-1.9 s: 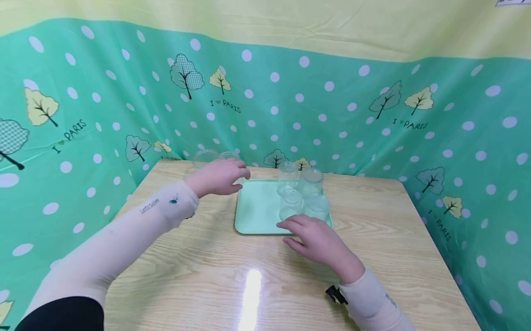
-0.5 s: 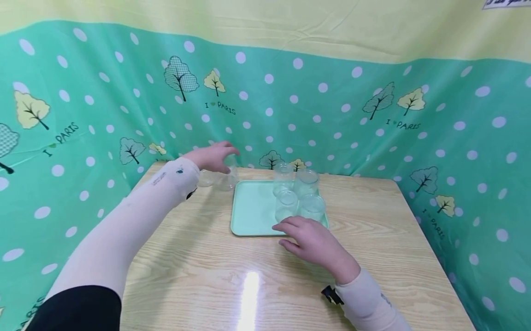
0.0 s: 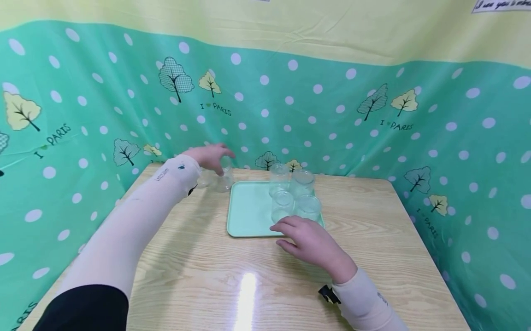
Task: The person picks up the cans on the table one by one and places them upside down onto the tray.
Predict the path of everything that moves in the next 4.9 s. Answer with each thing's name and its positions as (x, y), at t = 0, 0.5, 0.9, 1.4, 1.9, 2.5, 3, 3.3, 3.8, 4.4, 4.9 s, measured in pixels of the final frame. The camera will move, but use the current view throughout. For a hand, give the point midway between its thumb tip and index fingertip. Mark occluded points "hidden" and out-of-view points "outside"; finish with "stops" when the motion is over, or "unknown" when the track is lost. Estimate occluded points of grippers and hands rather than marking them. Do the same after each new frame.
clear plastic can: (222, 174) (223, 174) (222, 174) (223, 173) (226, 169) (229, 165) (229, 167) (227, 166) (227, 165) (232, 165) (235, 165)
left hand: (225, 168) (222, 169) (222, 169) (221, 169) (219, 165) (222, 164) (220, 165) (217, 165) stops

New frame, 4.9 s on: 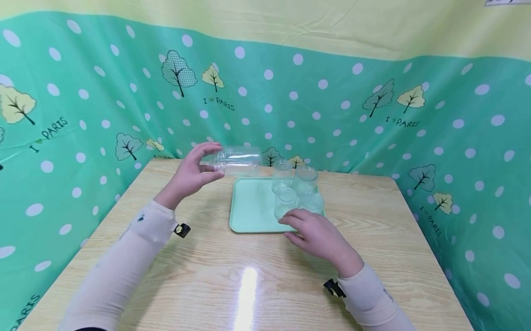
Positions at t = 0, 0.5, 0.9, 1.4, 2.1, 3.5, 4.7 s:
clear plastic can: (238, 161) (241, 164) (245, 171) (250, 179) (256, 189) (260, 196) (270, 205)
left hand: (218, 162) (219, 168) (221, 175) (226, 183) (229, 193) (233, 199) (242, 208)
right hand: (279, 231) (280, 229) (281, 229) (282, 228) (281, 228) (294, 209) (292, 212)

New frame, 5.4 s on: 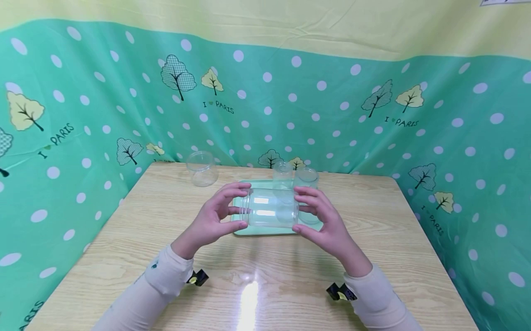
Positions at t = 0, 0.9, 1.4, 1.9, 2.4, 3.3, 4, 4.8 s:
clear plastic can: (270, 207) (271, 208) (270, 208) (270, 208) (270, 208) (281, 201) (291, 191) (292, 185)
left hand: (243, 211) (243, 212) (242, 212) (242, 212) (243, 212) (242, 211) (245, 222) (253, 235)
right hand: (292, 215) (291, 218) (288, 219) (289, 220) (289, 219) (301, 211) (311, 202) (310, 195)

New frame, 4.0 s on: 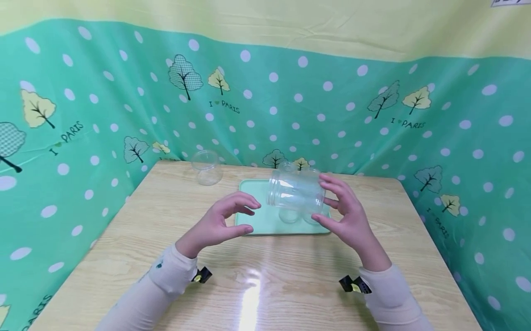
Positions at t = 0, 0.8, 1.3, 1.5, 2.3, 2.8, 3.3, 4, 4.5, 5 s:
clear plastic can: (296, 191) (297, 185) (291, 173) (288, 169) (275, 162) (270, 161) (261, 164) (258, 173) (258, 177) (258, 180)
left hand: (250, 221) (258, 234) (261, 243) (262, 245) (263, 257) (263, 265) (263, 268) stops
right hand: (316, 202) (316, 195) (306, 179) (302, 171) (284, 158) (277, 155) (261, 157) (255, 168) (252, 170) (252, 173)

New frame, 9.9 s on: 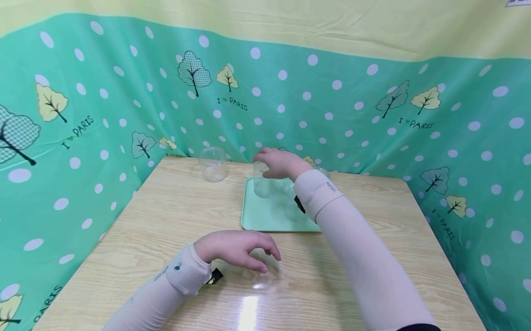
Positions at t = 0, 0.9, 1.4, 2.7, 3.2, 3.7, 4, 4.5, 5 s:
left hand: (269, 269) (270, 267) (270, 267) (270, 257) (270, 250) (271, 247) stops
right hand: (254, 169) (261, 172) (264, 174) (279, 186) (283, 196) (285, 207) (287, 212) (290, 218) (293, 224)

